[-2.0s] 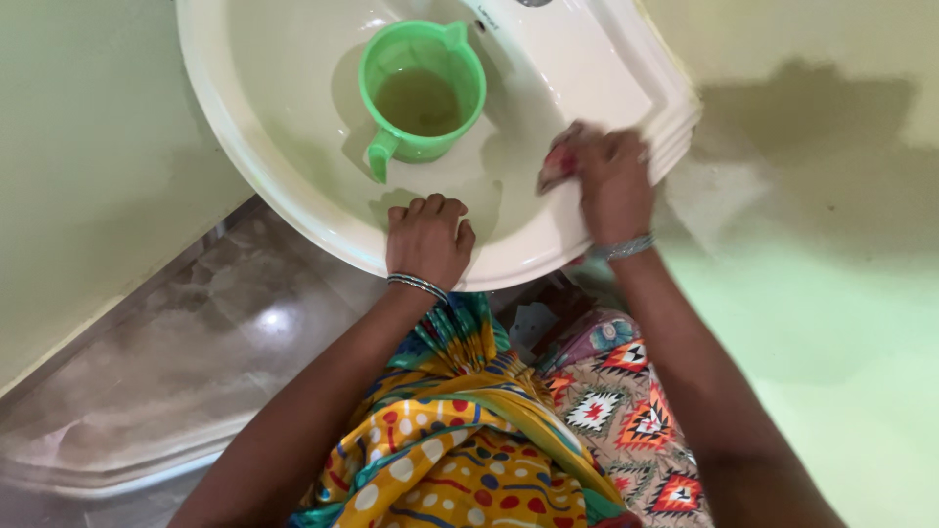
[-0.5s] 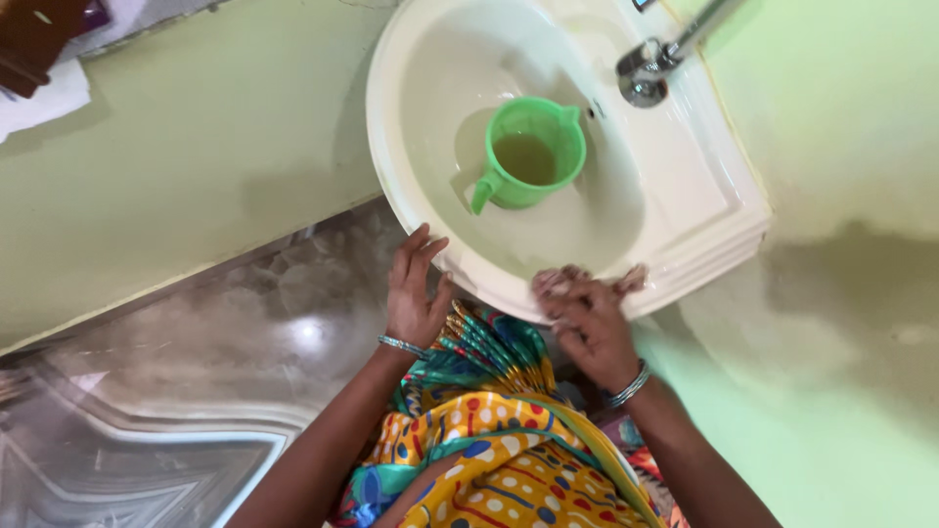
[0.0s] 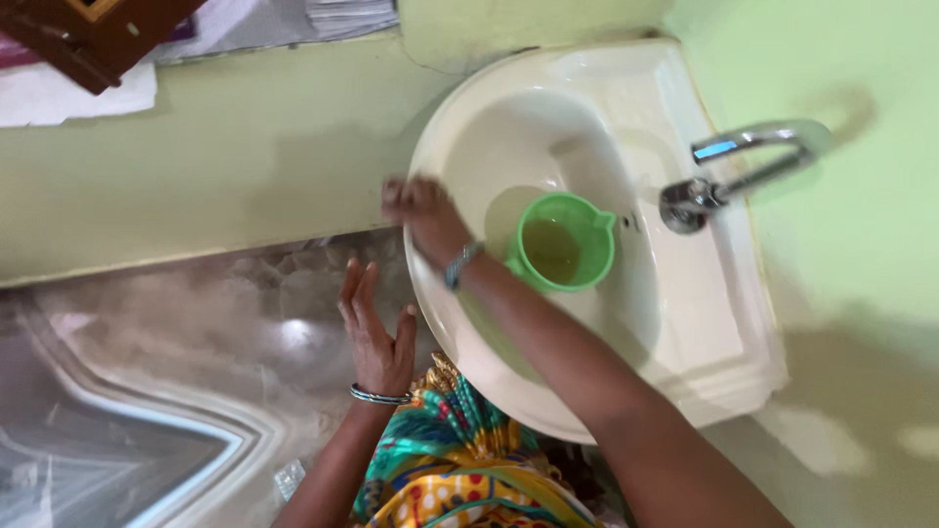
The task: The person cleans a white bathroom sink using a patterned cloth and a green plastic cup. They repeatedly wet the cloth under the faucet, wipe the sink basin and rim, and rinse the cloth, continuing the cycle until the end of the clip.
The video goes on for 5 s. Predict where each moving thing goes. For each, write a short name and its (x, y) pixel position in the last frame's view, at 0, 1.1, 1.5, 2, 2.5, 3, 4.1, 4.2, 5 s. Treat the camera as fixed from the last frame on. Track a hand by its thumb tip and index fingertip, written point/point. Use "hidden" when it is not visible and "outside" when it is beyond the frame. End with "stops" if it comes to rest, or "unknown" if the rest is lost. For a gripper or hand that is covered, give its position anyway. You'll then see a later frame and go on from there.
red and beige patterned cloth: (398, 197) (602, 75) (385, 212) (423, 301) (641, 20) (645, 64) (627, 19) (604, 17) (635, 137)
left hand: (410, 308)/(373, 266) (459, 280)/(423, 232) (425, 300)/(368, 259) (409, 324)/(378, 278) (467, 242)/(449, 184) (482, 172)/(476, 115) (490, 157)/(486, 101) (491, 155)/(487, 100) (473, 165)/(471, 110)
right hand: (402, 217)/(390, 214) (610, 104)/(611, 85) (397, 206)/(391, 206) (447, 291)/(403, 250) (620, 102)/(616, 55) (605, 97)/(644, 61) (595, 38)/(603, 30) (597, 48)/(596, 24) (618, 182)/(644, 150)

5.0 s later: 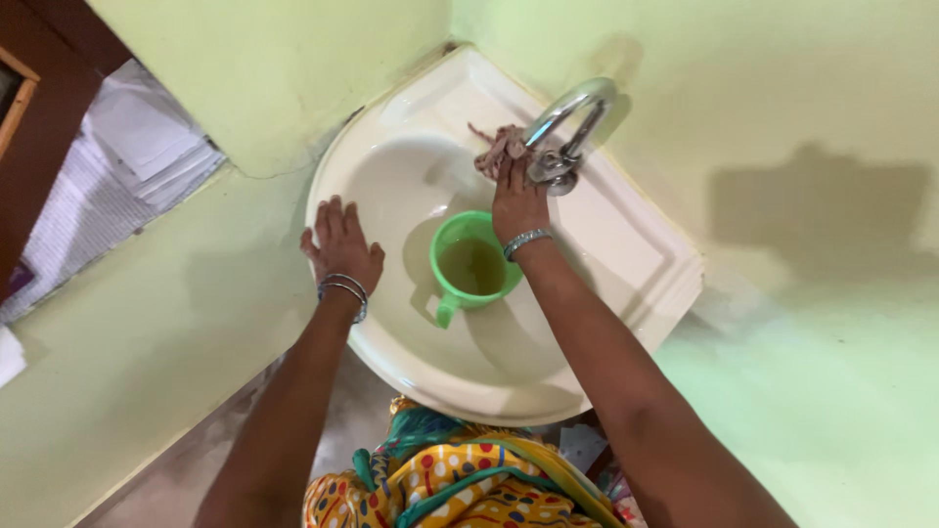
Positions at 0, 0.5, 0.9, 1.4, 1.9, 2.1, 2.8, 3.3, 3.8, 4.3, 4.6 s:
red and beige patterned cloth: (499, 151) (613, 227) (634, 250) (607, 77) (595, 165) (571, 227) (493, 209) (619, 158) (563, 188) (600, 217) (578, 186)
left hand: (376, 248)/(348, 205) (508, 270)/(492, 227) (553, 265)/(551, 242) (538, 206)/(524, 176) (559, 234)/(540, 196) (562, 242)/(544, 207) (479, 241)/(463, 216) (502, 253)/(500, 233) (527, 263)/(526, 243) (540, 267)/(540, 253) (545, 264)/(542, 252)
right hand: (506, 194)/(513, 158) (608, 274)/(618, 241) (665, 238)/(655, 237) (594, 108)/(614, 55) (582, 192)/(594, 159) (581, 220)/(576, 203) (505, 218)/(500, 188) (624, 175)/(618, 134) (560, 207)/(553, 170) (612, 267)/(599, 223) (577, 224)/(577, 196)

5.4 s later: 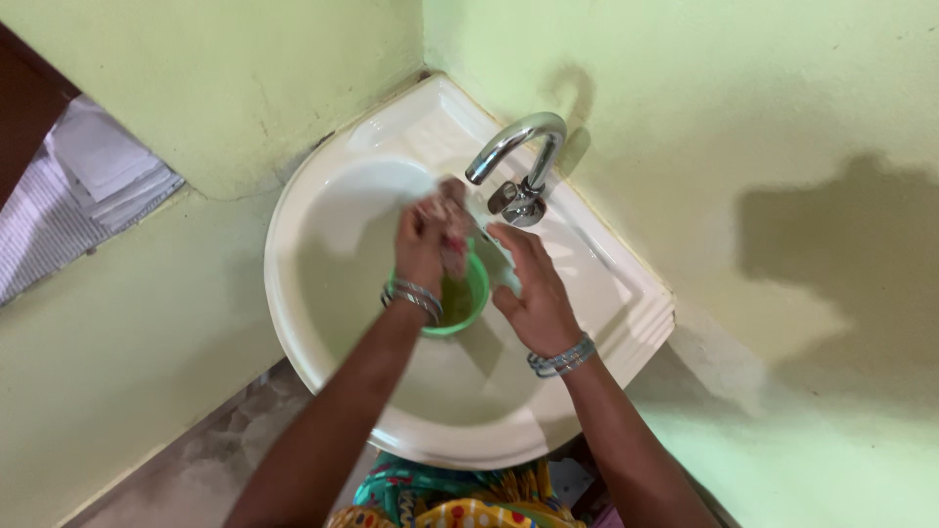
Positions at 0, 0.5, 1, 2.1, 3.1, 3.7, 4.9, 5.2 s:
red and beige patterned cloth: (448, 220) (422, 121) (488, 181) (589, 294) (564, 260) (514, 409) (447, 441) (483, 454)
left hand: (444, 210)/(440, 202) (445, 165)/(425, 108) (498, 222)/(470, 175) (569, 330)/(559, 282) (496, 332)/(502, 316) (483, 395)/(484, 374) (447, 468)/(438, 443) (410, 450)/(404, 428)
right hand: (498, 293)/(494, 231) (543, 336)/(531, 303) (554, 341)/(541, 314) (580, 328)/(578, 294) (591, 281)/(577, 258) (530, 427)/(523, 406) (469, 455)/(451, 427) (517, 461)/(482, 443)

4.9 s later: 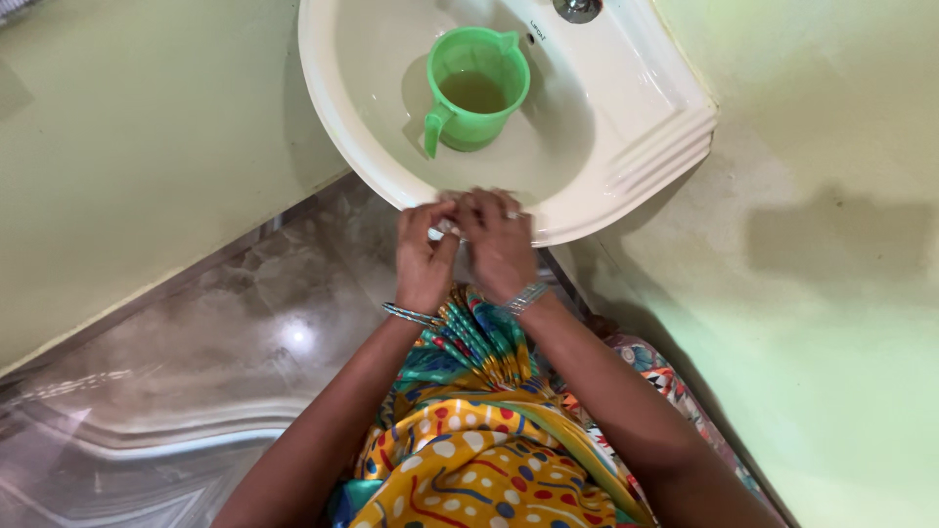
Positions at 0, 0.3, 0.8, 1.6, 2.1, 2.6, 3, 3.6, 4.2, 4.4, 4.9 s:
green plastic mug: (475, 87) (475, 87) (473, 74) (484, 97) (345, 33) (296, 86) (300, 90) (238, 152) (270, 135) (280, 123) (253, 141)
red and beige patterned cloth: (453, 214) (487, 237) (595, 39) (609, 78) (459, 28) (432, 19) (509, 151) (385, 29) (523, 204) (464, 151) (447, 168)
left hand: (449, 237)/(445, 207) (416, 211)/(414, 191) (450, 114)/(417, 79) (454, 107)/(448, 93) (295, 64)/(284, 35) (251, 109)/(247, 91) (263, 114)/(246, 95) (200, 185)/(179, 167) (225, 170)/(202, 147) (229, 160)/(210, 134) (210, 177)/(187, 161)
right hand: (472, 236)/(461, 198) (519, 250)/(488, 219) (615, 48)/(602, 23) (612, 107)/(620, 65) (483, 39)/(474, 5) (464, 22)/(441, 1) (507, 151)/(504, 145) (392, 33)/(381, 13) (528, 196)/(506, 197) (519, 116)/(488, 98) (472, 186)/(448, 165)

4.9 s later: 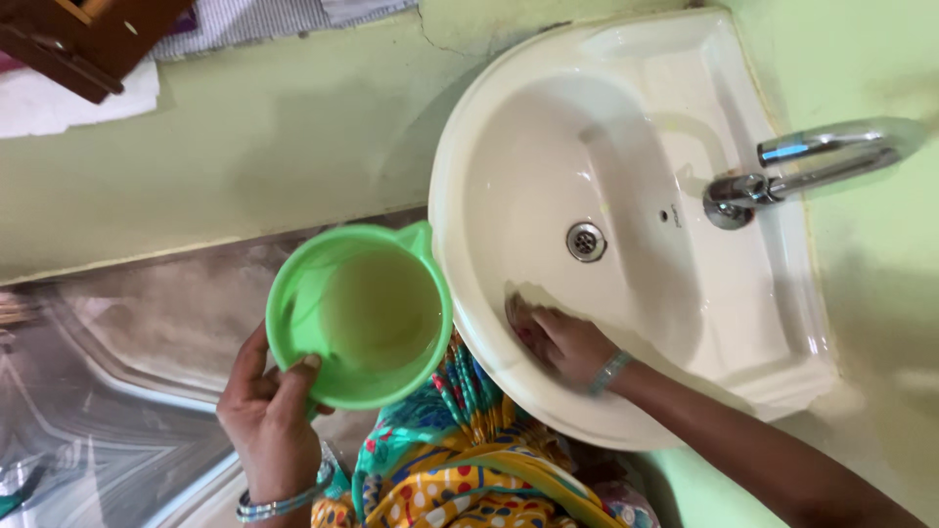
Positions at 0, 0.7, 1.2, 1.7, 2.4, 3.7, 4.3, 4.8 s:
green plastic mug: (359, 317) (384, 309) (389, 308) (377, 322) (368, 318) (376, 328) (394, 331) (353, 333)
red and beige patterned cloth: (524, 318) (585, 127) (560, 366) (551, 229) (494, 200) (554, 327) (566, 178) (465, 206)
left hand: (308, 359)/(285, 320) (334, 352)/(311, 310) (335, 347)/(317, 304) (322, 364)/(303, 319) (324, 362)/(296, 322) (327, 370)/(306, 325) (341, 372)/(317, 324) (303, 379)/(277, 336)
right hand: (541, 343)/(524, 309) (597, 152)/(587, 138) (573, 375)/(561, 349) (572, 207)/(580, 202) (503, 221)/(496, 196) (567, 333)/(578, 317) (570, 215)/(558, 180) (468, 208)/(462, 199)

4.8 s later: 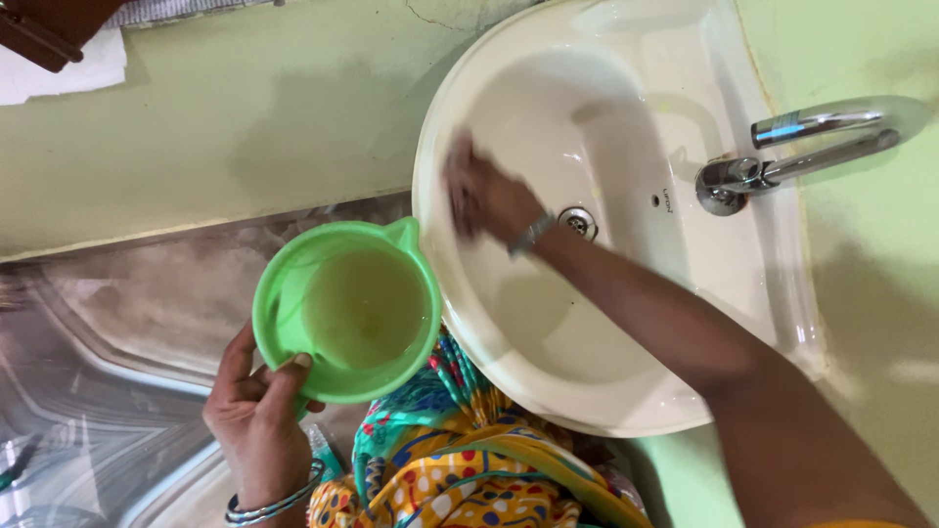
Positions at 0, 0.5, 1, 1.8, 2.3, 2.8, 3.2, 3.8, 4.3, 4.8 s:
green plastic mug: (348, 312) (357, 315) (370, 324) (362, 341) (381, 322) (377, 327) (401, 318) (397, 313) (398, 321) (406, 312)
red and beige patterned cloth: (462, 188) (592, 178) (576, 264) (533, 202) (476, 202) (488, 189) (653, 298) (699, 325) (686, 207) (670, 179)
left hand: (298, 358)/(272, 316) (308, 360)/(282, 319) (316, 368)/(293, 321) (316, 385)/(289, 340) (330, 367)/(304, 316) (328, 368)/(302, 322) (345, 356)/(329, 308) (341, 351)/(326, 304) (341, 358)/(328, 308) (351, 344)/(336, 296)
right hand: (465, 190)/(459, 181) (606, 196)/(602, 159) (601, 259)/(600, 235) (537, 230)/(541, 188) (481, 212)/(480, 186) (501, 200)/(498, 178) (655, 306)/(660, 292) (727, 351)/(725, 323) (700, 233)/(712, 205) (676, 204)/(693, 167)

